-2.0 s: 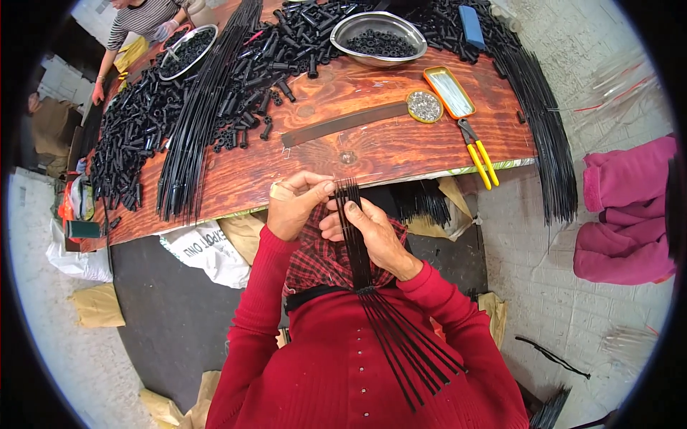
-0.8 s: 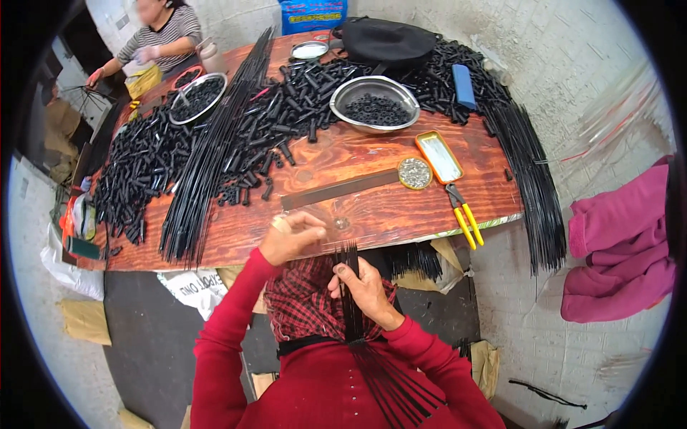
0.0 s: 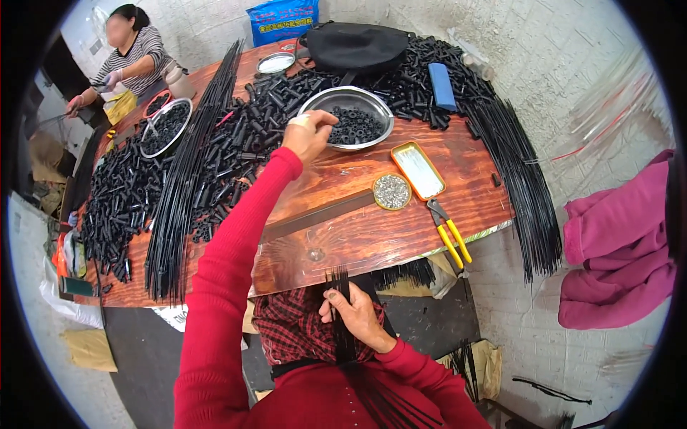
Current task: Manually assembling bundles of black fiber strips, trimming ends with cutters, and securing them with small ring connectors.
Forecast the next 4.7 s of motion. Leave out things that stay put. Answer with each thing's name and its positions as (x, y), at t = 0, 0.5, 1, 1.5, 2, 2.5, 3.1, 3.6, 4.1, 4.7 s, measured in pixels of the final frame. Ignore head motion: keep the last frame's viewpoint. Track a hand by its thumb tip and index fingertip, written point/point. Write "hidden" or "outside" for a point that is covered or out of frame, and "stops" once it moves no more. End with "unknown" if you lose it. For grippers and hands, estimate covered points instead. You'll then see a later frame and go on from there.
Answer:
black plastic runner sleeve: (280, 155) (280, 155) (280, 155) (284, 157) (288, 159) (291, 160) (288, 199) (293, 201) (291, 190) (291, 192)
small black plastic ring: hidden hidden hidden (282, 163) hidden hidden (294, 177) stops
left hand: (327, 128)/(332, 122) (270, 142)/(275, 138) (274, 150)/(280, 143) (276, 157)/(272, 145) (293, 145)/(283, 140) (281, 163)/(283, 153) (277, 199)/(288, 183) (289, 189)/(269, 175) (274, 182)/(273, 179) (294, 192)/(276, 186)

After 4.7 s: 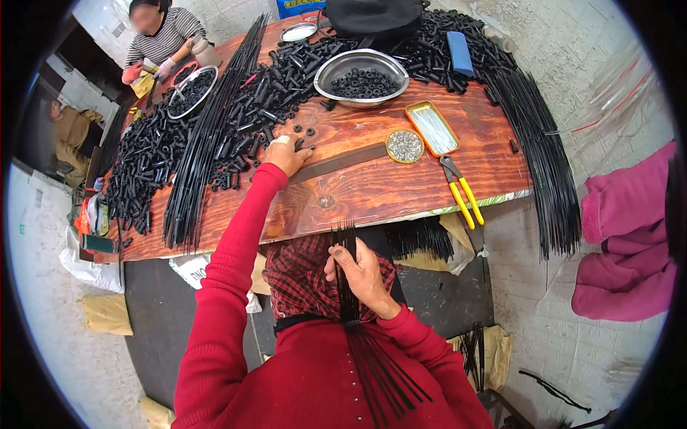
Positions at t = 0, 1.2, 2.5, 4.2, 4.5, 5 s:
bundle of black fiber ribs: (350, 322) (336, 325) stops
black plastic runner sleeve: (308, 149) (313, 223) (315, 222) (312, 221) stops
black plastic stepped connector: (297, 145) (294, 230) (296, 231) (287, 242) stops
left hand: (311, 149)/(294, 143) (303, 227)/(316, 219) (304, 224)/(317, 220) (300, 236)/(313, 219) stops
right hand: (336, 247)/(333, 252) (322, 253)/(321, 257) (323, 250)/(321, 255) (317, 247)/(316, 251) stops

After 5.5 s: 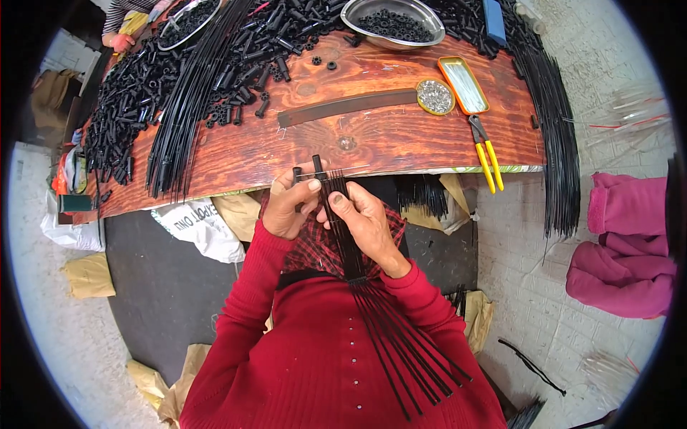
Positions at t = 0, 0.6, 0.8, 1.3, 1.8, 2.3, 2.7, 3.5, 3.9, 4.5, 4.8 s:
black plastic runner sleeve: (318, 167) (317, 168) (317, 166) (314, 167) (312, 169) (326, 169) (337, 168) (306, 175) stops
black plastic stepped connector: (297, 180) (295, 180) (298, 179) (294, 178) (292, 178) (306, 178) (315, 180) (292, 148) (295, 142) (282, 144) (285, 143)
left hand: (315, 182)/(322, 163) (313, 181)/(320, 164) (312, 181)/(321, 163) (308, 181)/(313, 165) (306, 182)/(314, 170) (317, 182)/(326, 171) (323, 181)/(335, 168) (282, 120)/(305, 108) (292, 129)/(320, 109) (286, 150)/(301, 121) (283, 146)/(296, 122)
right hand: (335, 193)/(325, 199) (333, 191)/(322, 199) (332, 189)/(319, 197) (337, 188)/(319, 200) (331, 189)/(318, 201) (338, 184)/(319, 182) (344, 181)/(326, 179) (319, 186)/(305, 193) stops

